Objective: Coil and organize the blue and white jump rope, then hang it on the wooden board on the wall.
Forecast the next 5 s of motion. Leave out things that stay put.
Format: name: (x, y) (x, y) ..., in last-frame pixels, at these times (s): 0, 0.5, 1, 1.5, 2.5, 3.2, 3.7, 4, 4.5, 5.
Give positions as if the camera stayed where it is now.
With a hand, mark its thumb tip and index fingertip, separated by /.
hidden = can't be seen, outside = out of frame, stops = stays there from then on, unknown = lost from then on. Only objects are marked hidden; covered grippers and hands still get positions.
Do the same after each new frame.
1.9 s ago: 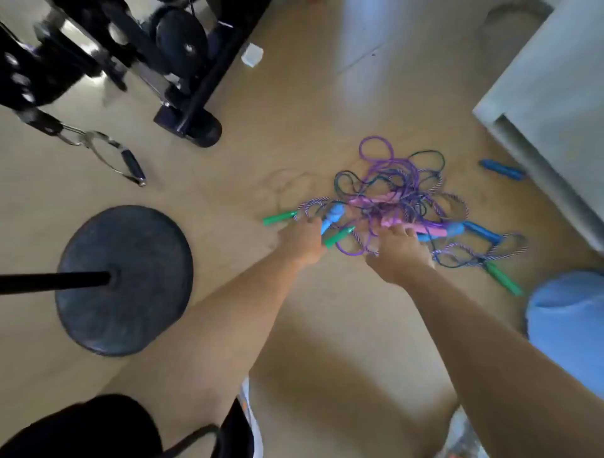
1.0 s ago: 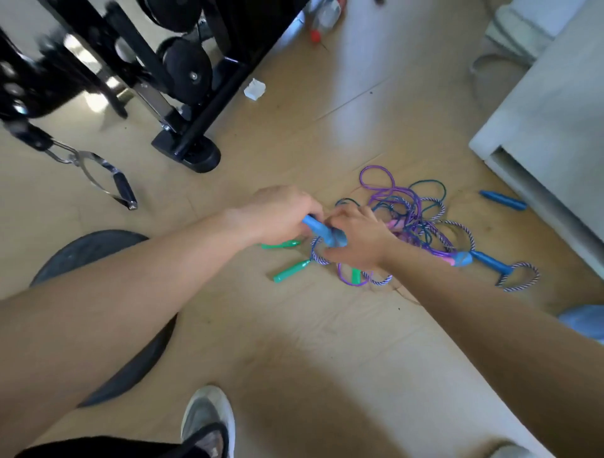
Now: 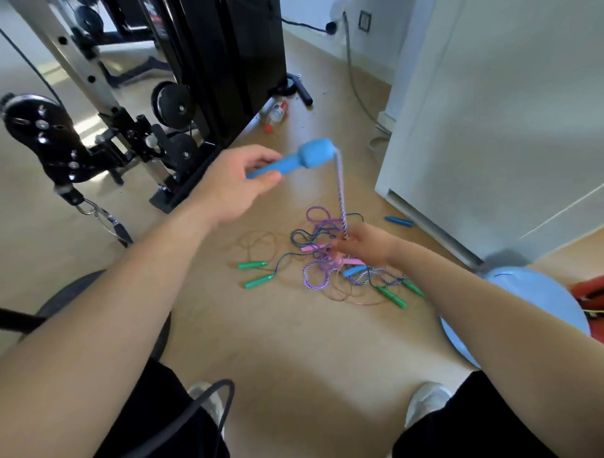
blue and white jump rope: (317, 156) (315, 205) (323, 196) (256, 143) (303, 164) (295, 192) (312, 191) (286, 178) (273, 177) (311, 195)
left hand: (276, 178)/(282, 164) (305, 226)/(288, 227) (321, 214)/(318, 220) (253, 158)/(254, 162) (308, 187)/(308, 191) (291, 206)/(291, 203) (319, 211)/(319, 204) (293, 190)/(289, 188) (270, 192)/(266, 181) (322, 223)/(317, 209)
right hand: (329, 243)/(334, 257) (343, 216)/(347, 231) (367, 173)/(360, 178) (340, 275)/(340, 277) (316, 263)/(304, 251) (324, 195)/(320, 205) (328, 181)/(327, 187) (318, 236)/(308, 235) (342, 195)/(343, 205) (322, 167)/(320, 179)

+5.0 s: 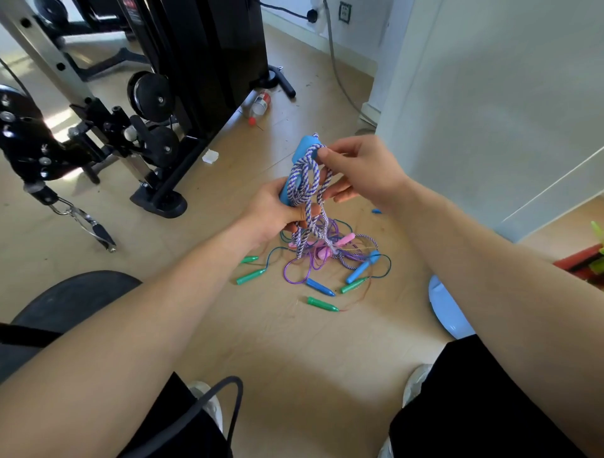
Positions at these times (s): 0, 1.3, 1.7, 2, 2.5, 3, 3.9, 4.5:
blue and white jump rope: (306, 182) (303, 194) (290, 191) (229, 158) (285, 194) (303, 195) (204, 161) (265, 182)
left hand: (318, 210)/(312, 195) (320, 205)/(304, 212) (300, 196)/(294, 198) (243, 163)/(236, 167) (289, 206)/(280, 208) (317, 206)/(312, 203) (210, 161)/(210, 163) (265, 196)/(258, 190)
right hand: (318, 152)/(316, 164) (315, 186)/(316, 200) (315, 192)/(304, 191) (341, 271)/(339, 268) (309, 178)/(303, 181) (308, 156)/(305, 161) (308, 222)/(301, 209) (308, 177)/(311, 192)

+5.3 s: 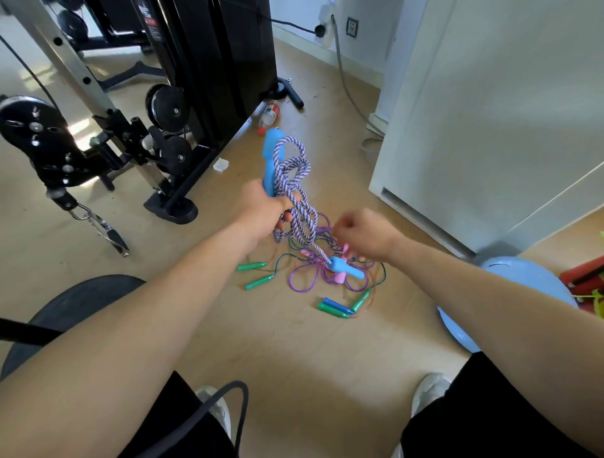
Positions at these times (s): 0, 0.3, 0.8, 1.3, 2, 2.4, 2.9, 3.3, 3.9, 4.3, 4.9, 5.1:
blue and white jump rope: (293, 189) (294, 185) (300, 244) (339, 256) (319, 266) (315, 261) (303, 284) (315, 288) (308, 291) (309, 301) (328, 297) (330, 307)
left hand: (296, 197)/(291, 197) (300, 192)/(297, 193) (265, 229)/(252, 221) (338, 256)/(346, 261) (313, 283)/(320, 277) (305, 272)/(313, 250) (326, 245)/(329, 264) (318, 254)/(333, 277) (324, 257)/(338, 271) (324, 302)/(332, 297) (337, 284)/(351, 286) (334, 277)/(352, 295)
right hand: (344, 232)/(340, 238) (298, 257)/(300, 254) (335, 242)/(353, 258) (350, 218)/(350, 226) (351, 262)/(330, 241) (329, 234)/(318, 241) (305, 244)/(321, 270) (305, 254)/(330, 249) (318, 231)/(329, 251) (326, 233)/(335, 263) (336, 263)/(337, 258) (337, 275)/(337, 261)

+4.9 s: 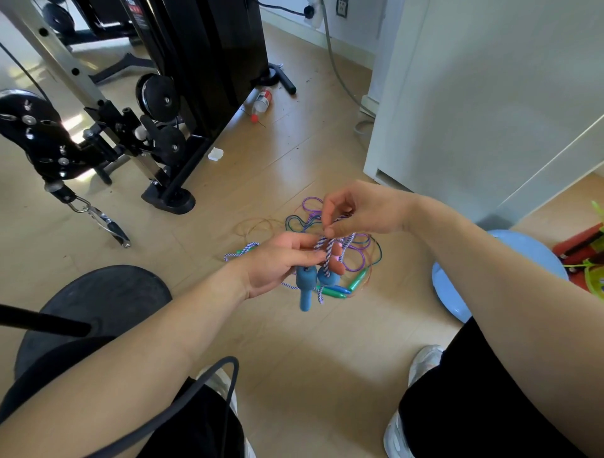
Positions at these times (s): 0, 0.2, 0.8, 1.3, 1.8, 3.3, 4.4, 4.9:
blue and white jump rope: (318, 267) (321, 277) (297, 249) (284, 238) (271, 231) (291, 218) (292, 223) (290, 228)
left hand: (326, 254)/(340, 257) (324, 249)/(342, 266) (291, 227)/(298, 238) (275, 204)/(291, 205) (270, 197)/(273, 184) (283, 204)/(296, 170) (286, 205)/(298, 184) (285, 204)/(291, 192)
right hand: (325, 235)/(326, 230) (326, 246)/(326, 234) (330, 216)/(340, 217) (306, 224)/(306, 225) (267, 262)/(267, 269) (285, 242)/(299, 237) (265, 256)/(274, 235) (272, 254)/(292, 250)

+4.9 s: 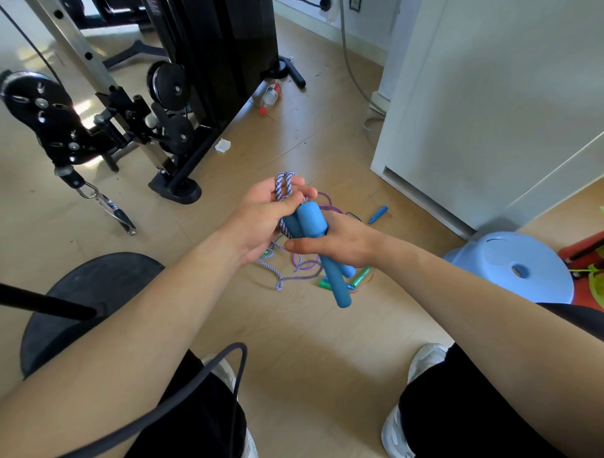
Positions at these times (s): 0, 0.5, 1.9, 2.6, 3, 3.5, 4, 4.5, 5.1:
blue and white jump rope: (302, 220) (295, 229) (299, 235) (277, 231) (293, 217) (294, 211) (285, 200) (288, 215) (287, 241)
left hand: (297, 196)/(304, 184) (293, 202)/(303, 191) (305, 200)/(292, 193) (279, 206)/(275, 177) (283, 193)/(266, 172) (280, 185)/(258, 180) (285, 171)/(277, 170) (297, 181)/(294, 171) (300, 213)/(298, 184)
right hand: (284, 245)/(302, 242) (295, 249)/(321, 240) (307, 231)/(323, 239) (334, 225)/(350, 247) (285, 260)/(294, 268) (282, 273)/(286, 226) (305, 243)/(316, 248) (307, 261)/(318, 268) (318, 247)/(323, 248)

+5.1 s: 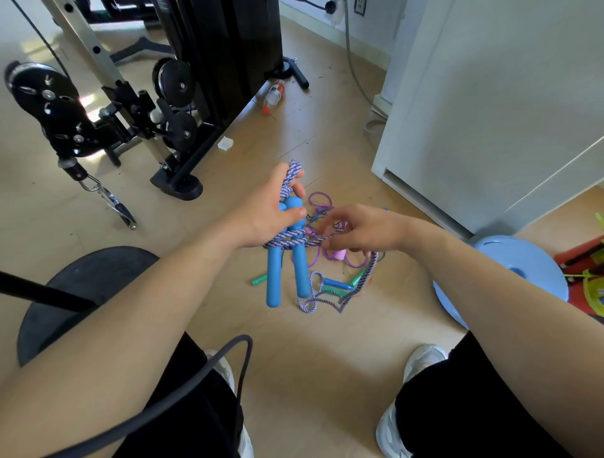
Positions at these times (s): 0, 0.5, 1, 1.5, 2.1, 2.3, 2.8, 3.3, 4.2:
blue and white jump rope: (290, 236) (289, 190) (287, 182) (283, 206) (288, 192) (294, 194) (296, 193) (285, 181) (292, 237)
left hand: (303, 209)/(302, 180) (272, 156)/(256, 131) (262, 154)/(239, 147) (286, 166)/(278, 144) (269, 154)/(257, 136) (268, 155)/(250, 132) (289, 168)/(257, 143) (269, 153)/(234, 135) (303, 209)/(304, 178)
right hand: (319, 242)/(324, 244) (294, 230)/(291, 230) (294, 228)/(282, 253) (326, 219)/(344, 227) (294, 224)/(301, 222) (287, 236)/(297, 242) (306, 231)/(315, 231) (288, 250)/(292, 249) (333, 217)/(353, 229)

